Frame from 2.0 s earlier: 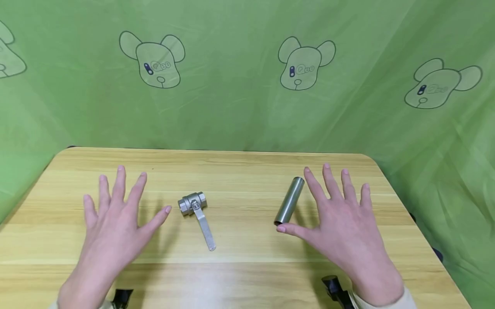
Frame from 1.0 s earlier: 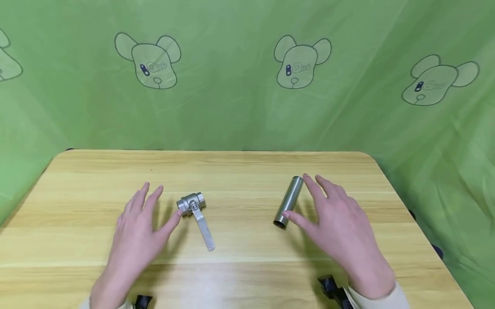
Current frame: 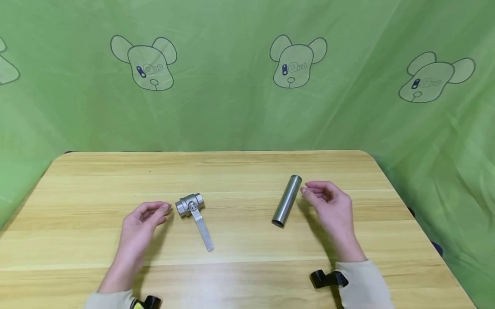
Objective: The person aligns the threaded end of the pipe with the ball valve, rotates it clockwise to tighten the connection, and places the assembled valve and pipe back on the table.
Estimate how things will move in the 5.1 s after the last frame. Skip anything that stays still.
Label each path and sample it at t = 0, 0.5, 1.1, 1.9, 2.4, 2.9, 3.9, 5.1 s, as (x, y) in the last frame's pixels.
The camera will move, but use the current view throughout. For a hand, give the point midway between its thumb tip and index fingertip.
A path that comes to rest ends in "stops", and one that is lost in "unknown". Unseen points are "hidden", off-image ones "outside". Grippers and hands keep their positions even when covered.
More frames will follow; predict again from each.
threaded steel pipe: (287, 201) (287, 201) (287, 201) (284, 199) (279, 199) (273, 199) (269, 201) (261, 207)
left hand: (180, 204) (176, 203) (180, 207) (201, 206) (201, 205) (200, 201) (201, 205) (209, 208)
right hand: (315, 187) (318, 190) (305, 199) (296, 204) (293, 204) (290, 208) (290, 212) (286, 206)

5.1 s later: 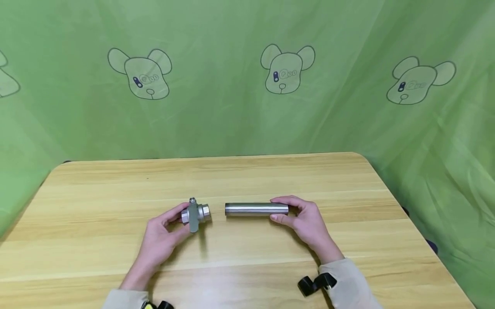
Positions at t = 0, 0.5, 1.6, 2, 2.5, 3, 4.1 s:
steel ball valve with lever handle: (196, 215) (200, 218) (205, 225) (204, 223) stops
threaded steel pipe: (257, 209) (250, 214) (249, 218) (248, 216) stops
left hand: (206, 212) (211, 215) (217, 221) (216, 221) (217, 221) (215, 217) (213, 218)

